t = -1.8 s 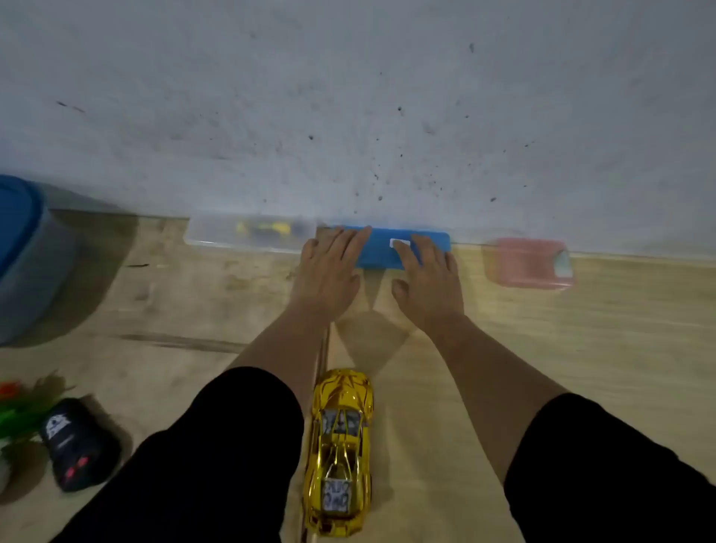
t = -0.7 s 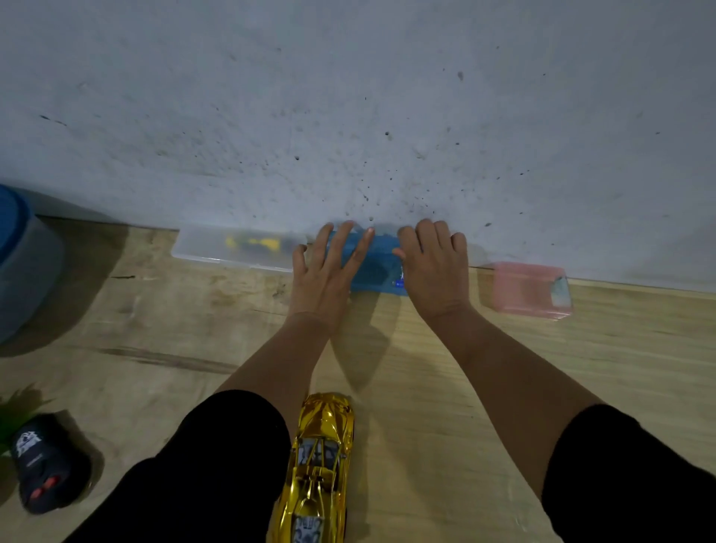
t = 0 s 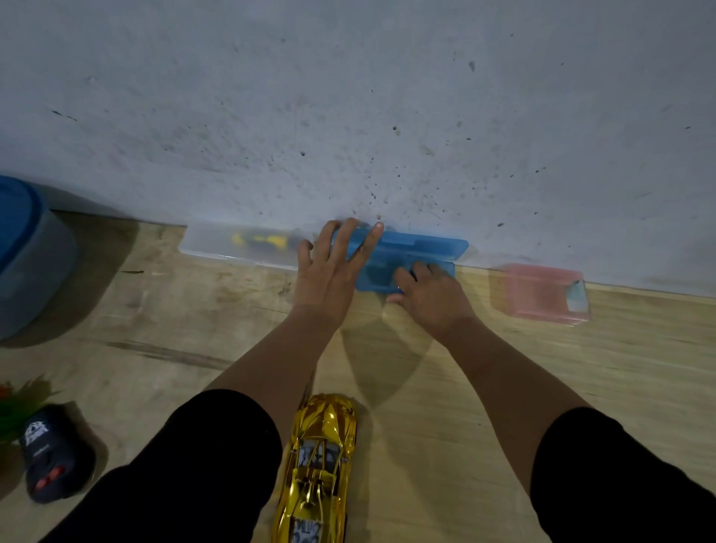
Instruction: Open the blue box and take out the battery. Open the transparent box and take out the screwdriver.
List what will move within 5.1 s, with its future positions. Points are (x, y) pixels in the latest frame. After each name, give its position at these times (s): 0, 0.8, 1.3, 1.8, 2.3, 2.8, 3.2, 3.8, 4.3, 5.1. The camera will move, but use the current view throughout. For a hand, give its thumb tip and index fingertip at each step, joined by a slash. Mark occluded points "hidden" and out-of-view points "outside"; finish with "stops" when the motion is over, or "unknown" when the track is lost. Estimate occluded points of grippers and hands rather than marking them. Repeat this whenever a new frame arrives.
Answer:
bunch of three blue batteries: (410, 286) (394, 335) (404, 337) stops
yellow and black screwdriver: (257, 240) (257, 240) (257, 240) (257, 240) (257, 240) (257, 240) (257, 240) (257, 240) (253, 244) (259, 260)
left hand: (341, 285)/(367, 221) (348, 291)/(373, 229) (342, 287)/(371, 233) (369, 294)/(377, 263) (351, 269)/(363, 258) (209, 263)/(215, 219) (206, 260)/(213, 210) (213, 266)/(207, 203) stops
right hand: (388, 298)/(405, 278) (371, 331)/(390, 316) (397, 290)/(411, 248) (399, 299)/(410, 275) (389, 278)/(405, 274) (258, 266)/(262, 239) (251, 255)/(253, 233) (276, 221)/(256, 207) (230, 257)/(259, 246) (243, 267)/(264, 249)

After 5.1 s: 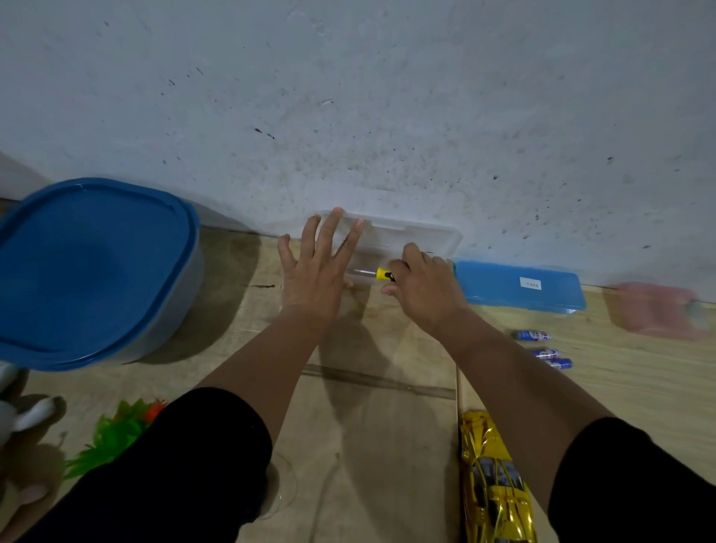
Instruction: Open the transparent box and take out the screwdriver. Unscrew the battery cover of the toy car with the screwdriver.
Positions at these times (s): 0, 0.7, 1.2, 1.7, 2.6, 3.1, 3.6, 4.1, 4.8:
transparent box: (376, 251) (376, 270) stops
yellow and black screwdriver: (389, 275) (413, 280) (592, 441) (597, 497) outside outside stops
gold toy car: (494, 488) (494, 488) (494, 488) (499, 500) (551, 493) (552, 503) (572, 516) (576, 515) (582, 503)
black battery cover: hidden hidden hidden hidden (576, 517) (567, 522) (585, 527) (590, 529) (596, 516)
left hand: (350, 277)/(359, 216) (354, 307)/(346, 222) (532, 498)/(497, 378) (557, 529)/(533, 453) (629, 506)/(526, 403) (557, 509)/(547, 429) (593, 536)/(594, 476) outside/(583, 481) outside/(591, 464)
right hand: (382, 283)/(395, 265) (408, 291)/(415, 259) (572, 442)/(578, 404) (557, 530)/(588, 490) (589, 504)/(572, 440) (577, 517)/(556, 442) (605, 530)/(618, 449) (603, 528)/(596, 464) (610, 523)/(606, 456)

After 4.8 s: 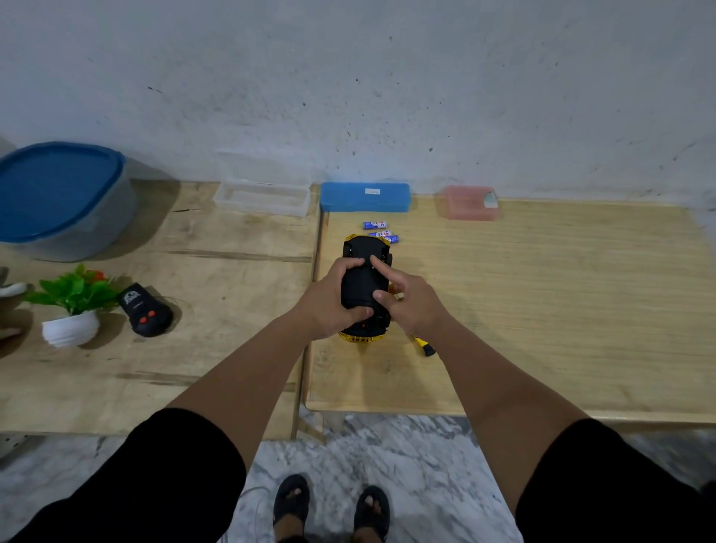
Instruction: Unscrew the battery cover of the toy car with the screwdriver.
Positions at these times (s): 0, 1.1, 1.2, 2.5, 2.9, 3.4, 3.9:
yellow and black screwdriver: (422, 344) (406, 308) (409, 282) (399, 238) (400, 234) (396, 230) (392, 226)
gold toy car: (366, 288) (346, 296) (346, 294) (349, 279) (349, 280) (354, 284) (355, 286)
black battery cover: (366, 287) (347, 295) (347, 293) (349, 279) (350, 279) (355, 282) (356, 283)
left hand: (372, 308)/(361, 257) (355, 318)/(341, 273) (355, 314)/(340, 269) (357, 302)/(342, 254) (359, 302)/(343, 254) (363, 304)/(349, 255) (366, 305)/(348, 258)
right hand: (375, 290)/(372, 253) (411, 313)/(417, 273) (414, 288)/(431, 257) (409, 221)/(412, 237) (409, 216)/(411, 228) (400, 214)/(403, 222) (393, 218)/(399, 210)

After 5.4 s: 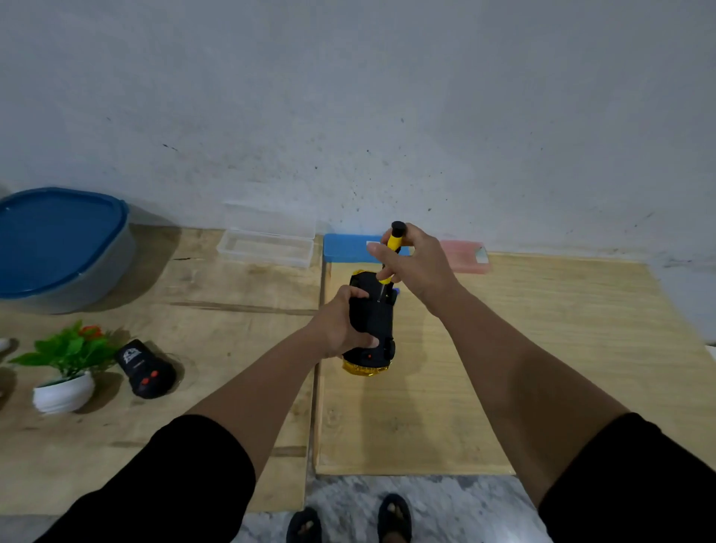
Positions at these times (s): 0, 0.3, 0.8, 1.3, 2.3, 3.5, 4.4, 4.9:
yellow and black screwdriver: (390, 259) (394, 255) (398, 249) (399, 245) (382, 237) (398, 238) (417, 348) (423, 362)
gold toy car: (370, 321) (369, 315) (372, 308) (376, 305) (369, 304) (354, 302) (370, 349) (377, 344)
black battery cover: (373, 320) (371, 312) (375, 304) (381, 302) (371, 300) (355, 300) (374, 347) (380, 341)
left hand: (378, 342)/(365, 297) (380, 335)/(359, 292) (383, 327)/(360, 287) (386, 325)/(367, 285) (374, 319)/(360, 277) (362, 320)/(354, 271) (376, 364)/(358, 307) (387, 358)/(369, 303)
right hand: (376, 248)/(381, 245) (388, 237)/(394, 231) (391, 234)/(400, 226) (382, 233)/(387, 233) (374, 227)/(376, 218) (398, 221)/(403, 213) (418, 357)/(419, 330) (379, 332)/(372, 315)

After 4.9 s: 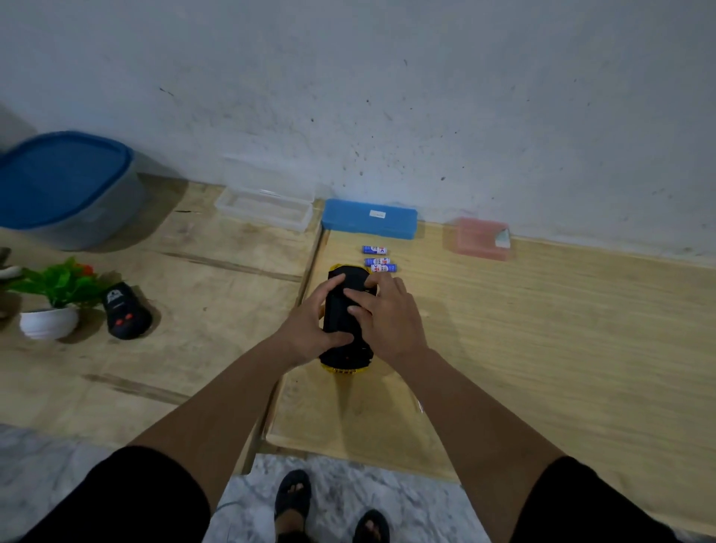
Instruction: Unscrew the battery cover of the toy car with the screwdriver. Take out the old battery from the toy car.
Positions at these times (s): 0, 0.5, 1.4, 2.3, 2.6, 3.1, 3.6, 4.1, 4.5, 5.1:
yellow and black screwdriver: (404, 346) (410, 361) stops
gold toy car: (347, 319) (344, 318) (327, 333) (322, 290) (318, 274) (328, 264) (333, 260) (334, 253) (327, 250) (322, 248)
black battery cover: (347, 316) (344, 314) (374, 366) stops
bunch of three blue batteries: hidden hidden (327, 331) (319, 287) (315, 272) (328, 263) (328, 260) (335, 252) (330, 249) (320, 252)
left hand: (355, 336)/(346, 274) (349, 335)/(341, 276) (331, 352)/(320, 290) (303, 320)/(313, 233) (304, 301)/(309, 234) (322, 294)/(316, 228) (328, 289)/(318, 224) (326, 283)/(314, 219) (321, 280)/(310, 215) (318, 277)/(304, 213)
right hand: (353, 307)/(349, 288) (347, 306)/(345, 292) (367, 332)/(363, 310) (337, 283)/(315, 261) (325, 260)/(309, 247) (341, 248)/(323, 246) (322, 237)/(328, 236) (365, 216)/(348, 208) (344, 231)/(336, 224) (312, 234)/(325, 231)

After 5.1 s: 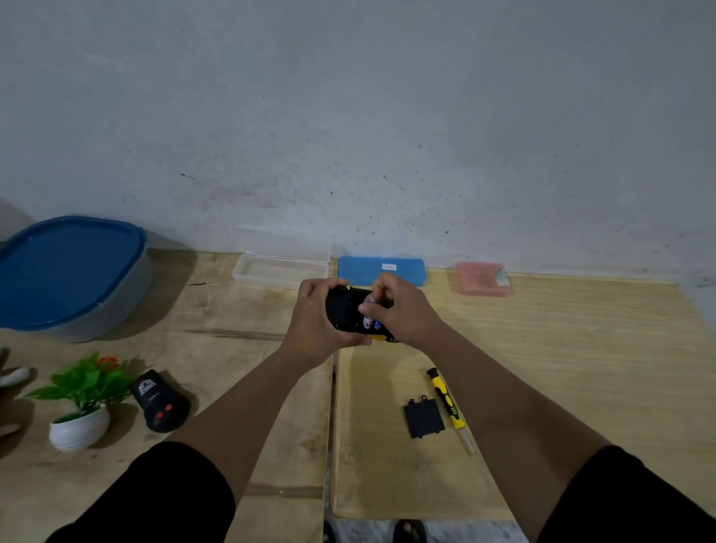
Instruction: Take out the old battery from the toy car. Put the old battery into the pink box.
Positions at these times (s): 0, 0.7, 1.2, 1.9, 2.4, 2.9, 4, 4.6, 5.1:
gold toy car: (368, 315) (365, 310) (369, 314) (367, 304) (360, 301) (362, 299) (376, 400) (373, 377) (371, 358)
bunch of three blue batteries: (371, 320) (375, 309) (386, 311) (400, 295) (397, 304) (397, 312) (449, 357) hidden hidden
left hand: (370, 343)/(345, 282) (365, 339)/(343, 278) (370, 344)/(351, 282) (367, 331)/(347, 268) (366, 333)/(349, 264) (371, 305)/(348, 246) (402, 374)/(367, 336) (477, 297)/(471, 248) (470, 287)/(475, 250)
right hand: (361, 304)/(375, 301) (379, 293)/(374, 290) (367, 301)/(382, 298) (367, 299)/(379, 259) (366, 334)/(372, 277) (366, 333)/(369, 290) (422, 352)/(425, 322) (496, 303)/(501, 271) (486, 291)/(488, 270)

